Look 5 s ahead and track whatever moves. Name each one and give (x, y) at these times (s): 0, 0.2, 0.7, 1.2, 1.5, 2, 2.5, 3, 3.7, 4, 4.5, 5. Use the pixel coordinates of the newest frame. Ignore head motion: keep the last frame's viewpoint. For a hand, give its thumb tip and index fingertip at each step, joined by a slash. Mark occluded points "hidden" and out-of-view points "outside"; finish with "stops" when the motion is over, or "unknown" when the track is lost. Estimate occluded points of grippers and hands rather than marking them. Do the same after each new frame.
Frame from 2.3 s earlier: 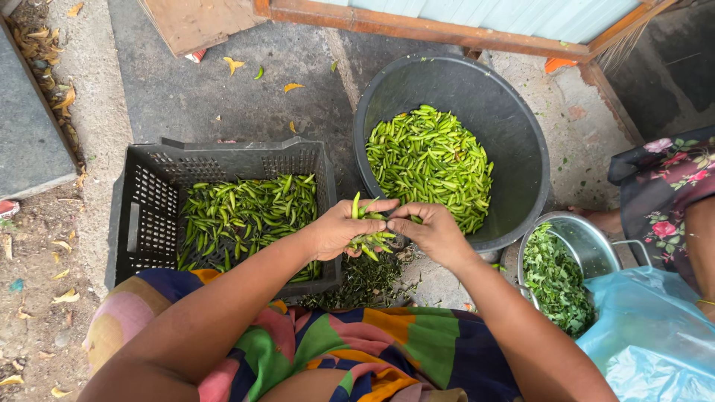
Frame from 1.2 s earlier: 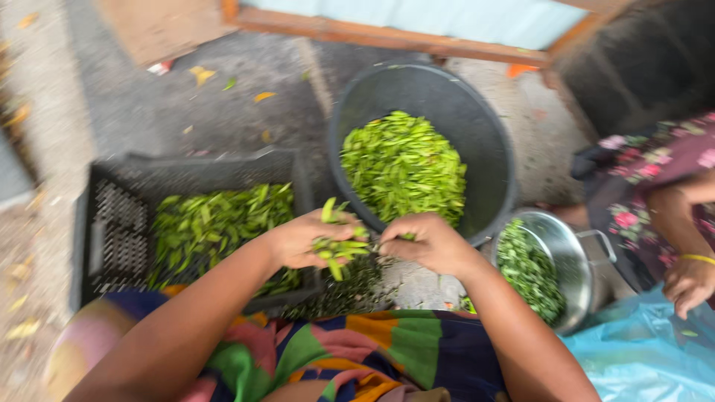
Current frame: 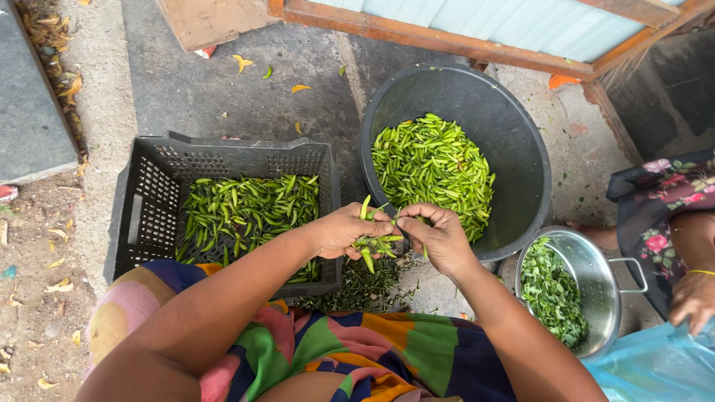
bunch of green chilies: (373, 240) (375, 243) (371, 243) (375, 246) (369, 256) (376, 243) (369, 219) (373, 226) (370, 235) (366, 236) (342, 237) (345, 224)
left hand: (391, 226)/(396, 234) (393, 231)/(393, 237) (391, 233)/(388, 240) (391, 238)/(390, 243) (381, 246)/(387, 243) (392, 232)/(396, 238) (379, 197)/(388, 205) (381, 206)/(388, 211) (383, 219)/(389, 221) (379, 220)/(379, 224) (361, 225)/(363, 228) (358, 204)/(362, 208)
right hand: (403, 220)/(399, 219) (399, 226)/(402, 224) (398, 234)/(391, 226) (426, 210)/(430, 195) (371, 237)/(371, 227) (425, 196)/(425, 201) (432, 207)/(437, 209) (387, 234)/(393, 221) (397, 223)/(399, 220) (399, 219)/(406, 214) (375, 258)/(377, 249) (460, 213)/(462, 193)

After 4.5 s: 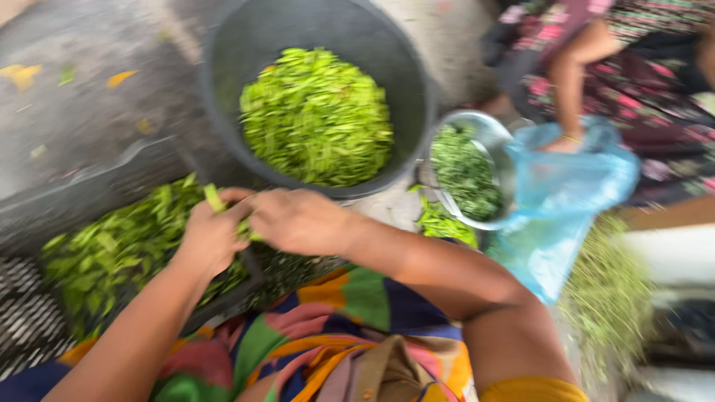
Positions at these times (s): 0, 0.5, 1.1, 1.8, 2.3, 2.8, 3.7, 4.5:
bunch of green chilies: (237, 223) (228, 210) (172, 216) (223, 274) (217, 256) (211, 244) (210, 216) (246, 217)
left hand: (251, 202)/(255, 203) (230, 184)/(238, 185) (170, 181)/(186, 185) (236, 249)/(250, 245) (227, 230)/(244, 230) (216, 219)/(231, 223) (216, 190)/(228, 189) (253, 192)/(260, 195)
right hand: (270, 232)/(266, 223) (339, 144)/(332, 123) (236, 190)/(239, 179) (243, 171)/(247, 158) (254, 186)/(254, 178) (258, 206)/(259, 205) (661, 163)/(640, 145) (257, 185)/(253, 174)

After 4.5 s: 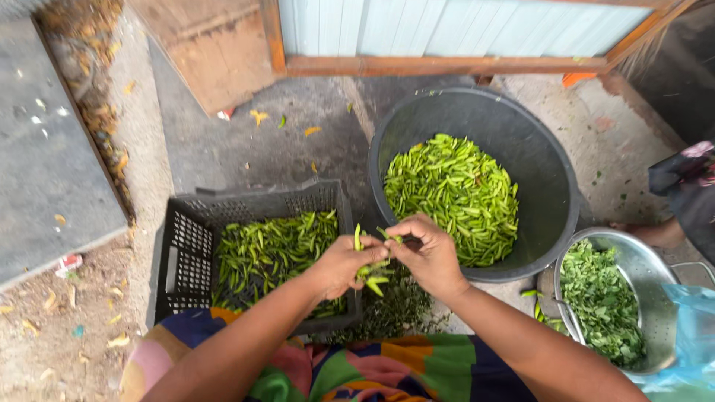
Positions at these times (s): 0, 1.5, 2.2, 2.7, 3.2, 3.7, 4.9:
bunch of green chilies: (370, 268) (376, 281) (392, 297) (393, 298) (381, 282) (378, 283) (387, 279)
left hand: (383, 250)/(387, 253) (387, 265)/(389, 267) (410, 288)/(413, 288) (412, 293)/(412, 291) (395, 268)/(399, 262) (394, 270)/(397, 271) (395, 250)/(403, 256)
right hand: (391, 245)/(391, 235) (403, 271)/(396, 267) (427, 260)/(420, 260) (410, 261)/(410, 256) (415, 251)/(414, 247) (408, 256)/(409, 256) (401, 272)/(399, 265)

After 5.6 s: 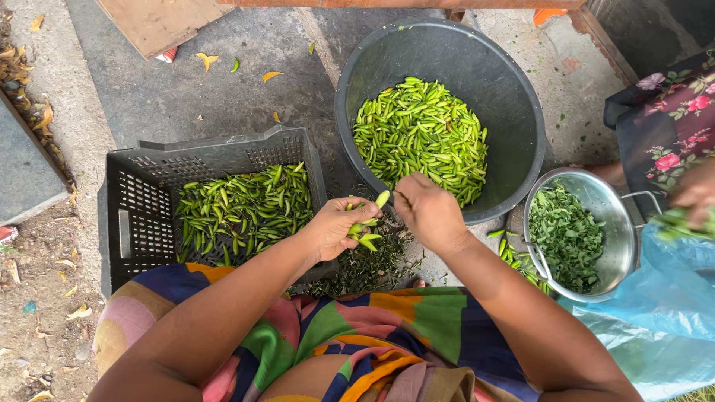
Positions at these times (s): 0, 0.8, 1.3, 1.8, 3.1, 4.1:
bunch of green chilies: (362, 229) (362, 227) (362, 229) (365, 231) (363, 229) (337, 221)
left hand: (374, 205)/(377, 210) (366, 190)/(375, 204) (373, 205)/(377, 208) (378, 208)/(378, 213) (375, 204)/(378, 210) (346, 198)/(355, 204)
right hand: (398, 198)/(400, 194) (376, 215)/(374, 209) (391, 202)/(393, 197) (390, 190)/(389, 196) (392, 203)/(390, 196) (346, 237)/(347, 224)

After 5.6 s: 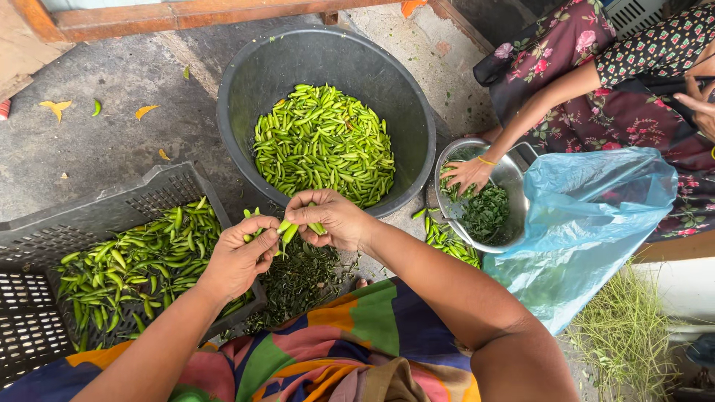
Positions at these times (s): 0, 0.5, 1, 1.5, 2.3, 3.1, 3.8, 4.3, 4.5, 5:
bunch of green chilies: (257, 231) (251, 233) (259, 236) (270, 234) (278, 242) (277, 245) (270, 232) (268, 249) (261, 262) (263, 243)
left hand: (273, 230)/(280, 229) (276, 230)/(282, 230) (283, 236)/(289, 235) (293, 241)/(301, 235) (294, 255)/(296, 254) (273, 235)/(270, 236) (293, 232)/(295, 225) (286, 244)/(287, 239) (283, 253)/(286, 248) (280, 236)/(289, 232)
right hand: (292, 213)/(294, 215) (285, 221)/(292, 214) (285, 216)/(293, 212) (316, 185)/(319, 184) (297, 218)/(291, 219) (300, 224)/(291, 221) (317, 216)/(310, 210) (314, 217)/(305, 215) (305, 226)/(299, 227) (295, 212)/(294, 205)

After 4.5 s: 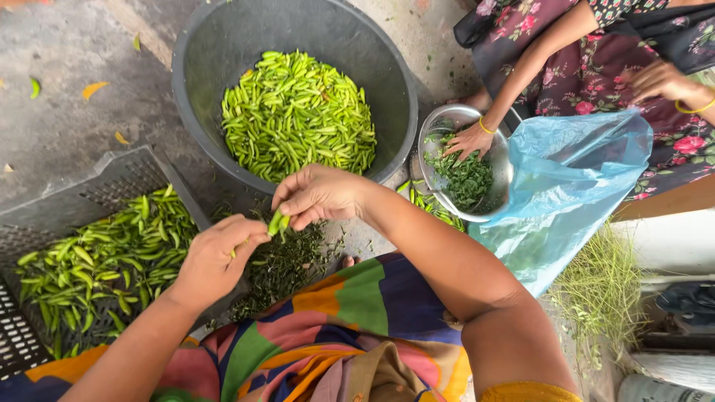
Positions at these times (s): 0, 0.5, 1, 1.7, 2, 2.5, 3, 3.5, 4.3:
bunch of green chilies: (237, 248) (239, 227) (228, 225) (260, 224) (258, 230) hidden hidden hidden hidden
green chili: hidden hidden hidden hidden hidden (270, 197) (256, 203) (269, 198) (254, 202)
left hand: (260, 238)/(263, 232) (256, 219)/(266, 214) (254, 219)/(261, 215) (241, 190)/(278, 192) (247, 194)/(276, 207) (264, 210)/(274, 215) (248, 215)/(259, 221) (252, 209)/(261, 203) (246, 212)/(247, 210)
right hand: (283, 207)/(276, 208) (270, 193)/(268, 186) (269, 196)/(266, 190) (281, 198)/(270, 191) (269, 217)/(263, 215) (279, 193)/(267, 187) (258, 207)/(246, 201) (277, 187)/(265, 183) (264, 206)/(259, 200)

